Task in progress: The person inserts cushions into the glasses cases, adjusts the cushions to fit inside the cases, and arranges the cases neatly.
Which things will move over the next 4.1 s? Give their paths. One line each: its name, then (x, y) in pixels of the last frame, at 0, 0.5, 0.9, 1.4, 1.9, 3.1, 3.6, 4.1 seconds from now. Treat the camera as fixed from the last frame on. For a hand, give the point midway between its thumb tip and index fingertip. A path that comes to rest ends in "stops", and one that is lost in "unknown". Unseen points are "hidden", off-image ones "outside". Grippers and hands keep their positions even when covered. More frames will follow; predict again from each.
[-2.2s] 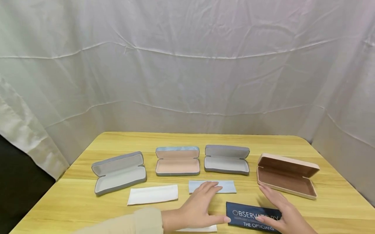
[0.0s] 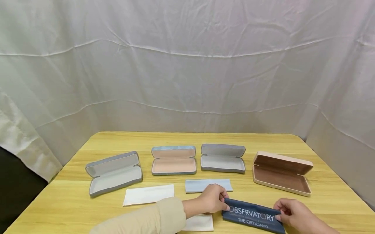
navy printed cloth: (254, 215) (257, 209) (264, 200) (271, 185) (278, 178) (283, 178) stops
left hand: (229, 206) (232, 201) (239, 190) (247, 177) (254, 169) (260, 169) unknown
right hand: (275, 215) (283, 209) (288, 201) (295, 187) unknown

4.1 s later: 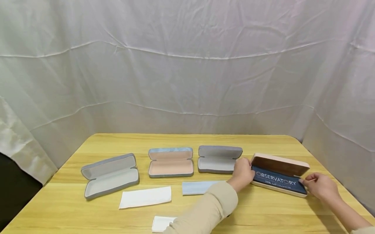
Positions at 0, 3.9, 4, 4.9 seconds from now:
beige glasses case with brown lining: (279, 172) (279, 179) stops
left hand: (253, 171) (257, 175) (257, 175) (256, 182)

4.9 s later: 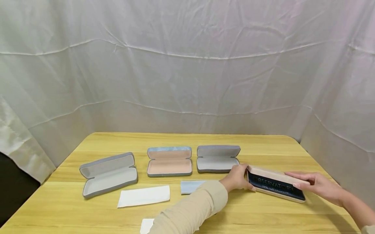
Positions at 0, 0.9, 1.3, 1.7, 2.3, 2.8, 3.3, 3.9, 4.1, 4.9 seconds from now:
left hand: (254, 181) (255, 180) (258, 180) (261, 181) (260, 173) (254, 172) (233, 174) (209, 178) (201, 178) (188, 184)
right hand: (291, 178) (289, 183) (291, 180) (292, 180) (287, 166) (270, 171) (254, 181) (238, 186) (233, 187) (223, 179)

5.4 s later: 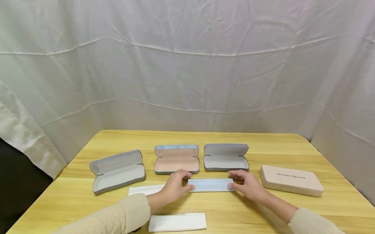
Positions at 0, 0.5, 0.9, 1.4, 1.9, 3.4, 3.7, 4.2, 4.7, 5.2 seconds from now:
light blue cloth: (211, 185) (211, 185) (212, 185) (214, 184) (220, 177) (227, 160) (227, 161) (226, 162) (226, 163) (227, 167)
left hand: (194, 181) (196, 184) (195, 186) (195, 183) (200, 175) (210, 160) stops
right hand: (228, 178) (227, 182) (229, 184) (232, 185) (238, 177) (245, 159) (245, 160) (244, 161) (245, 163) (245, 159)

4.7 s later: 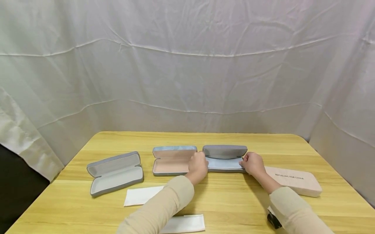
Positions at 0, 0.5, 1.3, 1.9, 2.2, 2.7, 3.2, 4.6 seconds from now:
left hand: (207, 161) (209, 163) (210, 165) (210, 167) (211, 168) (211, 169) (210, 165) (210, 165)
right hand: (243, 163) (244, 159) (244, 162) (245, 165) (245, 165) (245, 151) (240, 151) (236, 155)

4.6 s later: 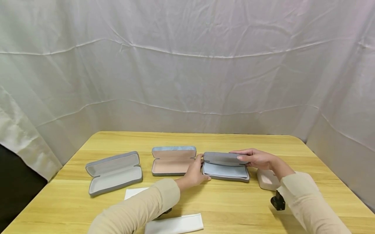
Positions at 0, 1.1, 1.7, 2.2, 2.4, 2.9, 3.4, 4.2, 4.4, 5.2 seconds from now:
left hand: (209, 165) (209, 166) (210, 166) (210, 166) (210, 166) (211, 167) (211, 163) (201, 163) (196, 167) (178, 184)
right hand: (234, 156) (235, 162) (234, 164) (234, 169) (234, 169) (235, 168) (234, 168) (227, 172) (223, 179) (211, 200)

